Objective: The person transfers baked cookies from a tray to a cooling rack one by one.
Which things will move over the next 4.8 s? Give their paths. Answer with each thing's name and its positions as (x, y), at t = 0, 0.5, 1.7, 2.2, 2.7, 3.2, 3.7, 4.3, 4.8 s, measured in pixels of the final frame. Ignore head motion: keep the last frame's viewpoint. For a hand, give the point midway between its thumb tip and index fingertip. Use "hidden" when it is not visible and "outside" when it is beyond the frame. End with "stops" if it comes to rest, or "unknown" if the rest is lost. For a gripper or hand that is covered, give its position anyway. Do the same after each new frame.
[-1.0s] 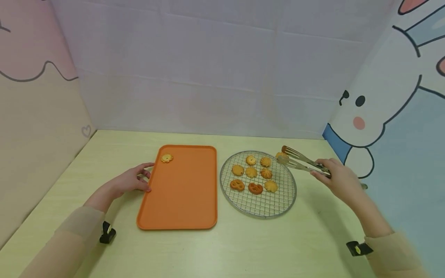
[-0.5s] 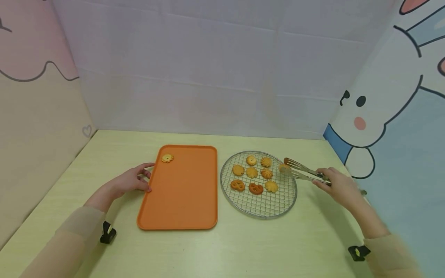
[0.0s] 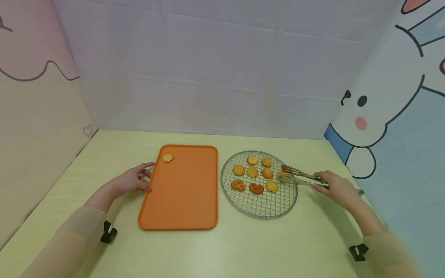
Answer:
metal tongs: (317, 181) (317, 181) (308, 168) (294, 160) (278, 153) (258, 146) (240, 143) (216, 152) (206, 158)
right hand: (312, 181) (311, 182) (301, 169) (288, 162) (272, 154) (253, 146) (234, 144) (212, 153) (203, 159)

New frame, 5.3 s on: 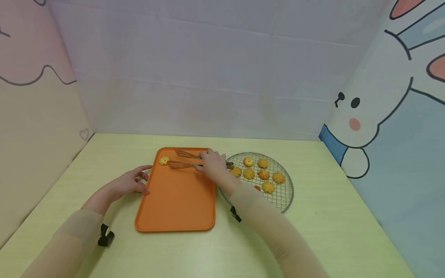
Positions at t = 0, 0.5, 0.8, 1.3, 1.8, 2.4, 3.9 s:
metal tongs: (199, 161) (192, 161) (189, 161) (188, 161) (189, 161) (194, 161) (222, 144)
pale cookie with a center hole: (164, 161) (164, 161) (164, 161) (164, 159) (164, 159) (168, 159) (190, 140)
right hand: (196, 162) (189, 161) (186, 161) (185, 161) (186, 161) (190, 160) (217, 145)

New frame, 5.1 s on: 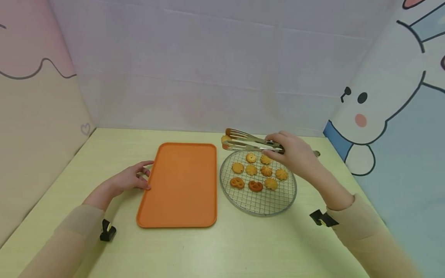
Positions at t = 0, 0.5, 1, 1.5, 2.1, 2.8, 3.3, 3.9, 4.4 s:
metal tongs: (268, 146) (285, 162) (284, 178) (284, 193) (285, 196) (287, 188) (290, 175) (301, 164) (309, 158)
pale cookie with a center hole: (226, 139) (242, 156) (244, 175) (246, 191) (248, 196) stops
right hand: (263, 147) (279, 163) (279, 180) (279, 194) (279, 197) (282, 189) (286, 177) (297, 164) (305, 159)

